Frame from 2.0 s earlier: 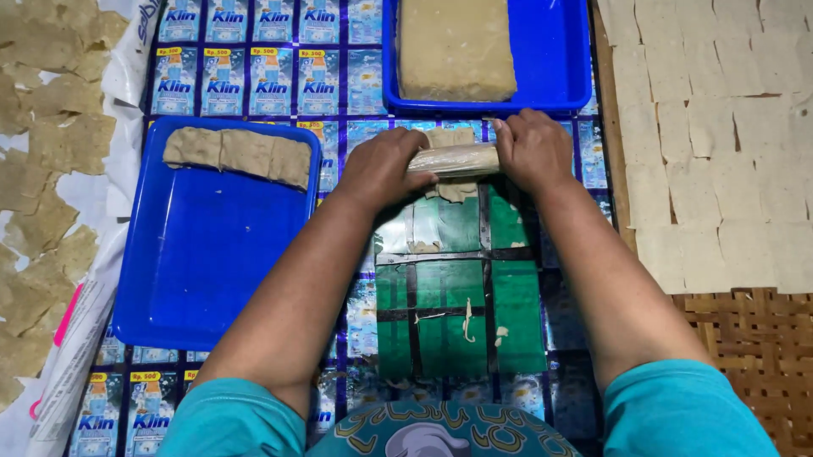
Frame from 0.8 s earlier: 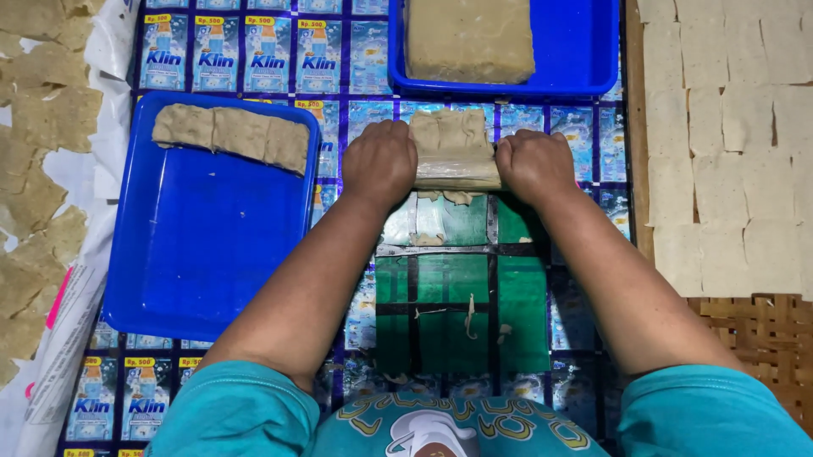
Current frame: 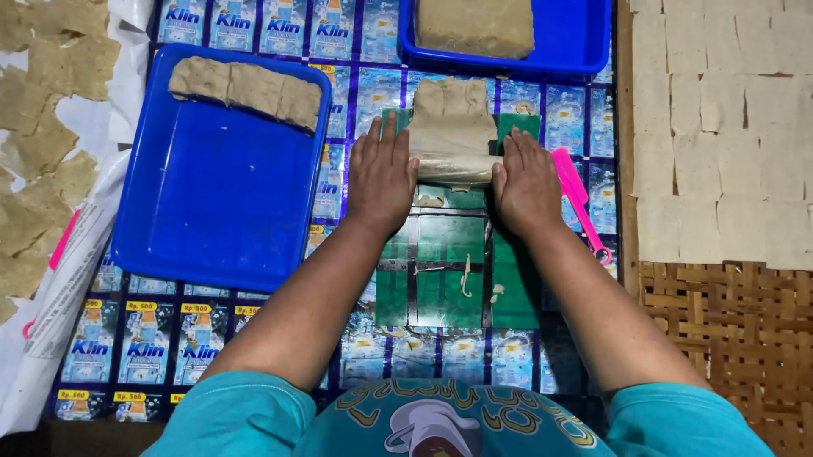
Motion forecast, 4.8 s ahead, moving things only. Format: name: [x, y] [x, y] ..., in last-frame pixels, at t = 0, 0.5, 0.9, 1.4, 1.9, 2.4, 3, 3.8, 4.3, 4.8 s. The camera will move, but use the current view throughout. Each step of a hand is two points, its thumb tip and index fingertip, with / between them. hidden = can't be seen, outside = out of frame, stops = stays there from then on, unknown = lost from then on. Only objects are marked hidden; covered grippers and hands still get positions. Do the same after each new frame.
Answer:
wooden rolling pin: [455, 168] [450, 199] [447, 164] [445, 148] [443, 165] [453, 206] [461, 230] [402, 221] [404, 223] [401, 216]
pink plastic spatula: [578, 201] [578, 201] [578, 201] [578, 201] [578, 201] [578, 201] [578, 201] [598, 218] [527, 252] [522, 227]
left hand: [416, 160]/[405, 131] [412, 213]/[401, 174] [415, 135]/[403, 108] [402, 97]/[382, 58] [404, 146]/[393, 114] [412, 227]/[406, 188] [429, 253]/[414, 211] [408, 291]/[405, 260] [408, 293]/[410, 266] [405, 287]/[407, 260]
right hand: [496, 165]/[506, 137] [478, 216]/[508, 179] [481, 139]/[505, 112] [480, 92]/[504, 52] [476, 143]/[491, 112] [487, 216]/[515, 178] [501, 233]/[532, 194] [605, 270]/[614, 262] [538, 302]/[542, 298] [527, 268]/[534, 267]

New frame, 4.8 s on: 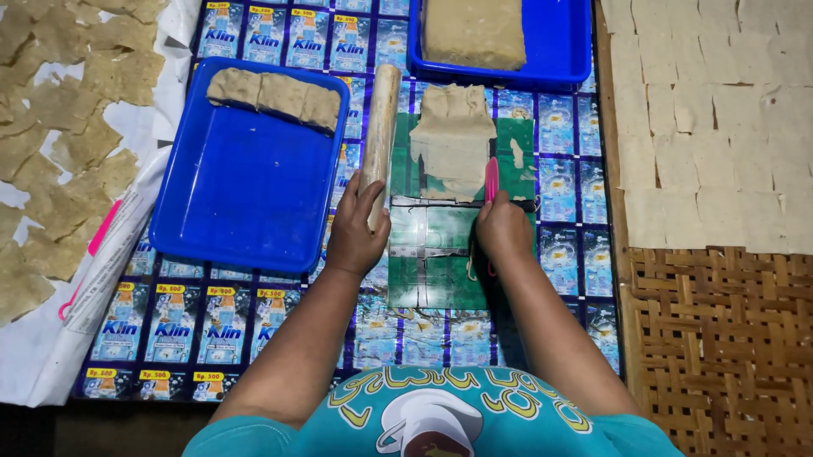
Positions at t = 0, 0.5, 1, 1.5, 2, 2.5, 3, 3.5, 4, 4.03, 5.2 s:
wooden rolling pin: [380, 143] [377, 135] [371, 135] [370, 134] [371, 130] [372, 129] [374, 129] [374, 129] [374, 129] [373, 129] [372, 139]
pink plastic spatula: [492, 194] [492, 164] [439, 202] [436, 189] [434, 160] [514, 149] [530, 169] [512, 168] [479, 165] [476, 165] [447, 199]
small dough scrap: hidden hidden hidden hidden hidden hidden [445, 179] [445, 179] [445, 179] [445, 179] [425, 182]
right hand: [489, 205]/[496, 209] [486, 169]/[492, 174] [431, 210]/[438, 213] [426, 197]/[433, 200] [424, 162]/[432, 167] [509, 153]/[506, 147] [528, 172]/[526, 170] [511, 174]/[508, 167] [477, 170]/[472, 164] [474, 170]/[469, 163] [449, 220]/[446, 207]

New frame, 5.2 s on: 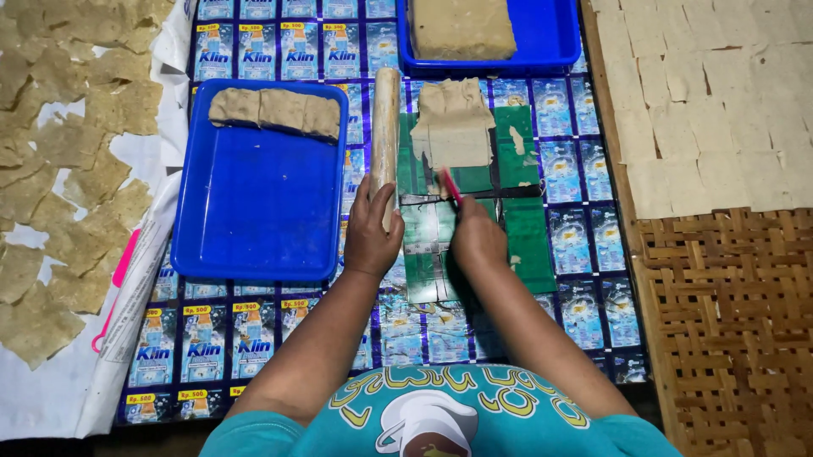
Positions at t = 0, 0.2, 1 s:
pink plastic spatula: [457, 197] [430, 209] [525, 123]
right hand: [467, 219]/[462, 206] [455, 237]/[440, 210] [530, 127]/[526, 129]

